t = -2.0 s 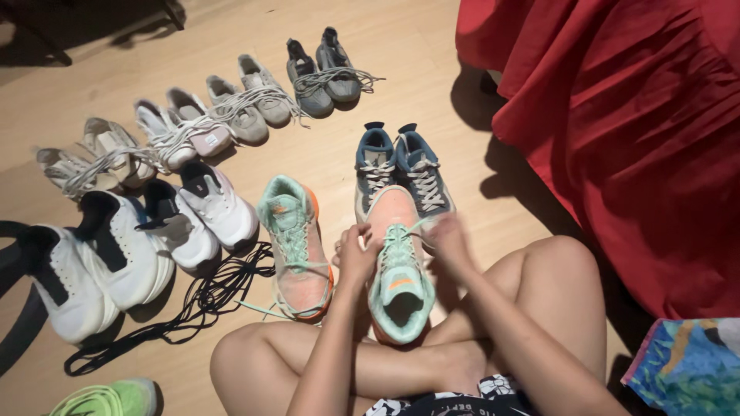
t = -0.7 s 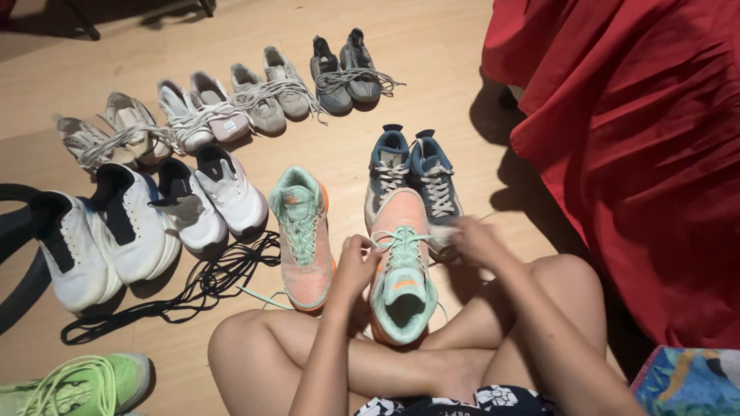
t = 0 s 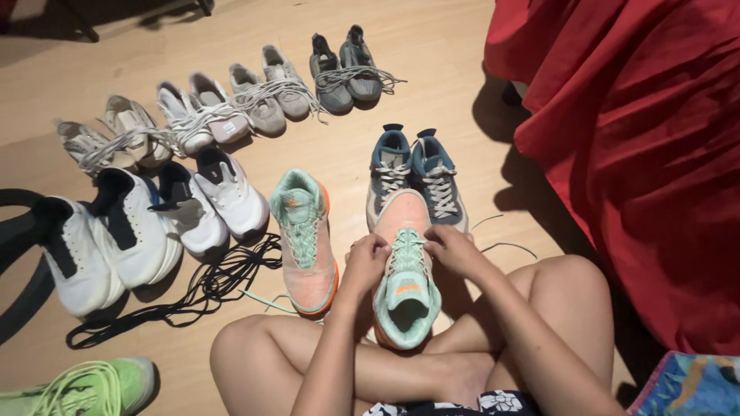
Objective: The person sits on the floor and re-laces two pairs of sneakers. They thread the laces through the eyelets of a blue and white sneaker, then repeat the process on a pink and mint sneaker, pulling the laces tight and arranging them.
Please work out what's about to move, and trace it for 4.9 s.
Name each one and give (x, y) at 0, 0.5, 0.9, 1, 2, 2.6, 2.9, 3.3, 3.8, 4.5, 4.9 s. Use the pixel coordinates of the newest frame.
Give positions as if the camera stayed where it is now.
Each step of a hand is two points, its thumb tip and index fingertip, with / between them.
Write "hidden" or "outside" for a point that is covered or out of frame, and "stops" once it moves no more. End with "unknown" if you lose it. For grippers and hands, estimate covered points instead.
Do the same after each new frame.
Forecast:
left hand: (387, 249)/(382, 249) (375, 248)/(373, 248) (368, 243)/(368, 243) (364, 243)/(365, 243) (431, 223)/(434, 223) (375, 188)/(380, 189) (419, 203)/(424, 201) (356, 189)/(358, 192) (407, 229)/(404, 227) (417, 248)/(416, 246) (366, 212)/(370, 214)
right hand: (430, 245)/(433, 238) (427, 245)/(429, 246) (426, 248)/(431, 253) (426, 249)/(428, 254) (450, 228)/(450, 239) (482, 198)/(476, 215) (460, 213)/(456, 224) (507, 203)/(500, 206) (430, 232)/(433, 237) (424, 244)/(429, 248) (413, 256)/(423, 228)

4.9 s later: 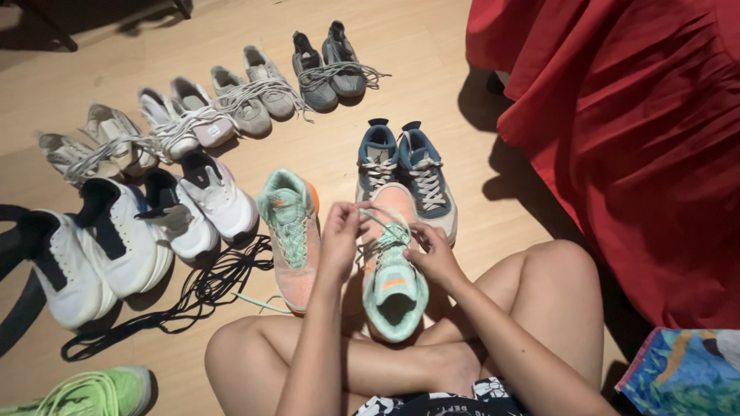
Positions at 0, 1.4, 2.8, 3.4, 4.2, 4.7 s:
mint green shoelace: (391, 235) (414, 244) (403, 241) stops
left hand: (354, 209)/(358, 211) (415, 238)/(421, 233) (386, 243)/(384, 244) (378, 238)/(373, 240) (389, 250)/(387, 244) (389, 256)/(392, 251)
right hand: (404, 251)/(413, 223) (423, 261)/(415, 242) (495, 229)/(489, 221) (480, 223)/(488, 213) (418, 250)/(417, 249) (412, 248)/(417, 245)

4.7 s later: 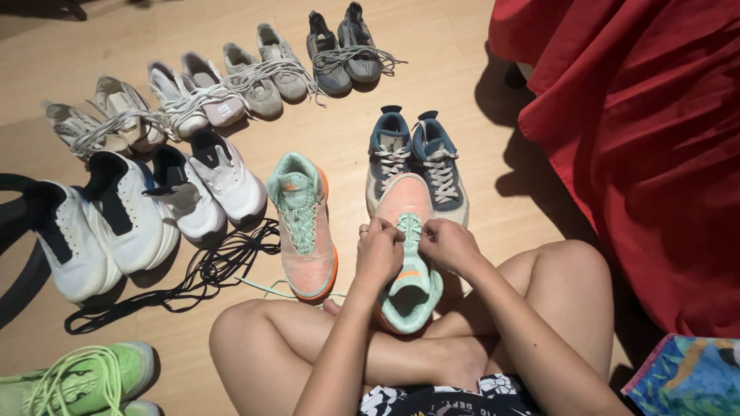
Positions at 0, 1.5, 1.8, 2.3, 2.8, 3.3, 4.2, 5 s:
mint green shoelace: (410, 233) (402, 235) (402, 234) (397, 235) (392, 238) (397, 241) (407, 240) (404, 238)
left hand: (398, 246)/(401, 241) (399, 253)/(384, 244) (391, 246)/(386, 246) (386, 246)/(384, 244) (323, 227)/(322, 225) (375, 247)/(373, 239) (376, 234)/(375, 226) (390, 242)/(382, 244)
right hand: (422, 239)/(426, 236) (408, 238)/(411, 238) (408, 243)/(408, 240) (399, 242)/(401, 240) (396, 258)/(400, 236) (404, 261)/(404, 220) (407, 264)/(429, 235) (414, 242)/(416, 235)

